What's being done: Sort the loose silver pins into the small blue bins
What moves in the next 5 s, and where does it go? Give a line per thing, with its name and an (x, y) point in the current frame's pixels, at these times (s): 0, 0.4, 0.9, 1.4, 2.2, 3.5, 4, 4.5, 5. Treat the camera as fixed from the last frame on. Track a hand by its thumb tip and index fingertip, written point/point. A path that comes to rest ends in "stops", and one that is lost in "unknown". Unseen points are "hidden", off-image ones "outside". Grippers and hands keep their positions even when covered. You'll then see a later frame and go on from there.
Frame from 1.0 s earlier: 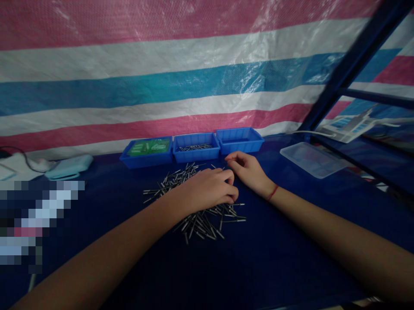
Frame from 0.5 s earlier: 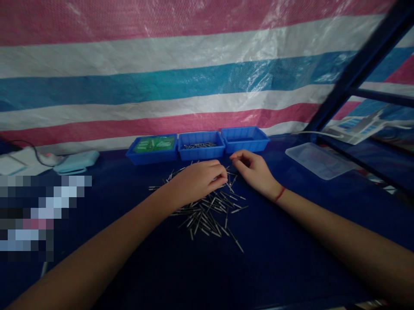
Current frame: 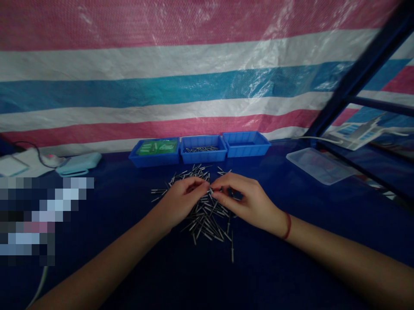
left hand: (212, 184)/(212, 192) (217, 188)/(217, 202) (218, 194)/(218, 196) (213, 191)/(213, 190) (213, 192)/(210, 195) (212, 194)/(208, 187) (196, 190)/(200, 188) (179, 181)/(185, 180) (223, 175)/(223, 178)
right hand: (216, 196)/(212, 193) (219, 187)/(216, 188) (219, 190)/(217, 189) (219, 191)/(215, 188) (215, 194)/(207, 194) (218, 189)/(211, 189) (208, 142)/(208, 138) (234, 164)/(230, 164) (235, 168)/(228, 169)

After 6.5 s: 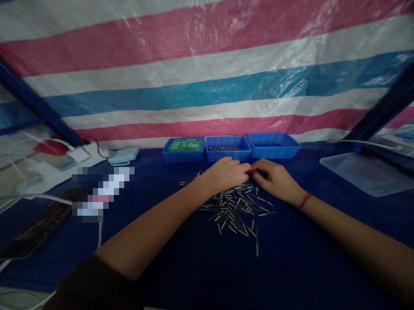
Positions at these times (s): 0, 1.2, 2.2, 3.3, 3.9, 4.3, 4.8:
left hand: (242, 176)/(239, 180) (232, 187)/(230, 185) (233, 187)/(236, 186) (231, 187)/(235, 185) (231, 187)/(236, 186) (229, 185)/(231, 181) (223, 184)/(228, 181)
right hand: (254, 173)/(248, 174) (237, 184)/(238, 192) (238, 186)/(237, 192) (242, 190)/(240, 188) (241, 191)/(239, 191) (242, 184)/(237, 184) (244, 148)/(242, 146)

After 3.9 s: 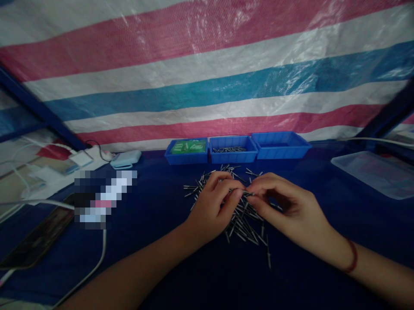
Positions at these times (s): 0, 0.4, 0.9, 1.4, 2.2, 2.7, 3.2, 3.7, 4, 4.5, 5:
silver pin: hidden hidden hidden hidden hidden hidden (246, 187) (256, 196) (260, 196) (263, 197) (267, 197)
left hand: (239, 192)/(245, 192) (237, 191)/(239, 186) (230, 189)/(236, 186) (243, 188)/(246, 187) (245, 190)/(246, 192) (250, 194)/(247, 196) (239, 185)/(238, 188) (258, 202)/(257, 198) (258, 199)/(262, 197) stops
right hand: (251, 197)/(249, 197) (252, 190)/(247, 190) (251, 150)/(249, 147) (273, 165)/(269, 166) (272, 169)/(266, 170) (270, 170)/(266, 172) (262, 192)/(255, 188) (261, 200)/(257, 208) (264, 201)/(260, 212) (267, 202)/(264, 204) (270, 200)/(271, 198)

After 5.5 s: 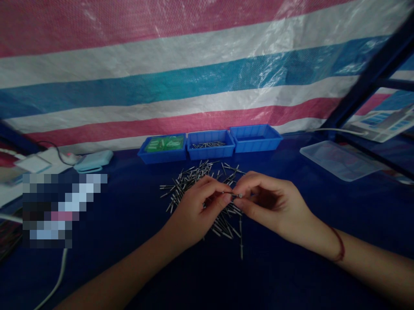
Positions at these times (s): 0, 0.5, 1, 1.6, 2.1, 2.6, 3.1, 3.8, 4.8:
silver pin: (232, 195) (212, 143) hidden hidden hidden hidden hidden hidden hidden
silver pin: hidden hidden (234, 179) (226, 194) (227, 197) (226, 198) (225, 198) (224, 152) hidden
left hand: (229, 196)/(234, 196) (210, 146)/(209, 153) (217, 173)/(218, 168) (223, 199)/(228, 200) (225, 203)/(226, 207) (225, 204)/(225, 206) (222, 202)/(223, 199) (195, 180)/(195, 168) (182, 167)/(185, 171)
right hand: (236, 201)/(235, 199) (241, 171)/(243, 181) (237, 180)/(235, 184) (235, 197)/(227, 195) (230, 200)/(229, 200) (231, 203)/(227, 201) (232, 202)/(229, 200) (228, 155)/(227, 157) (240, 165)/(240, 170)

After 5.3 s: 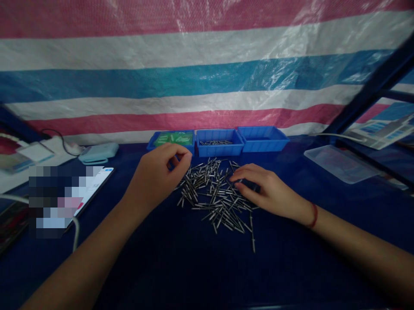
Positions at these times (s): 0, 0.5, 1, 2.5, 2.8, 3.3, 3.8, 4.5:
long silver pin: (253, 239) (253, 239) (253, 239) (253, 239) (253, 239) (253, 239) (243, 244) (242, 244)
left hand: (189, 157)/(190, 161) (186, 179)/(193, 176) (190, 189)/(194, 184) (214, 192)/(216, 177) (196, 213)/(197, 165) unknown
right hand: (239, 185)/(231, 183) (219, 219)/(206, 196) (231, 195)/(224, 187) (225, 199)/(215, 181) (247, 215)/(230, 170) (264, 228)/(236, 167) (241, 224)/(224, 172) (251, 256)/(217, 186)

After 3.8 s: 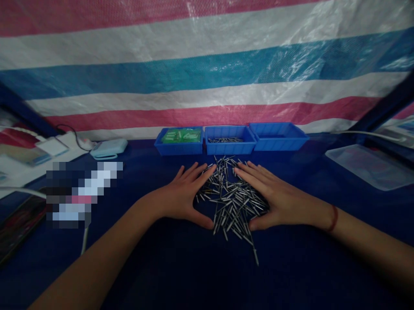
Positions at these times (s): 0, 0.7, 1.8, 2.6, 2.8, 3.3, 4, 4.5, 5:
pile of silver pins: (231, 196) (227, 191) (225, 187) stops
silver pin: hidden hidden hidden (253, 192) (254, 192) (249, 195) (239, 190) hidden hidden
left hand: (211, 229)/(215, 166) (214, 184)/(213, 159) (205, 160)/(211, 155) (242, 197)/(247, 197) (246, 201)/(249, 206) (246, 203)/(247, 206) (238, 198)/(235, 189) (221, 184)/(225, 183) (214, 177)/(216, 177)
right hand: (252, 228)/(235, 171) (264, 266)/(226, 187) (241, 207)/(235, 209) (254, 200)/(254, 191) (254, 199)/(253, 194) (252, 200)/(249, 199) (248, 186)/(242, 188) (268, 133)/(265, 139) (268, 146)/(264, 146)

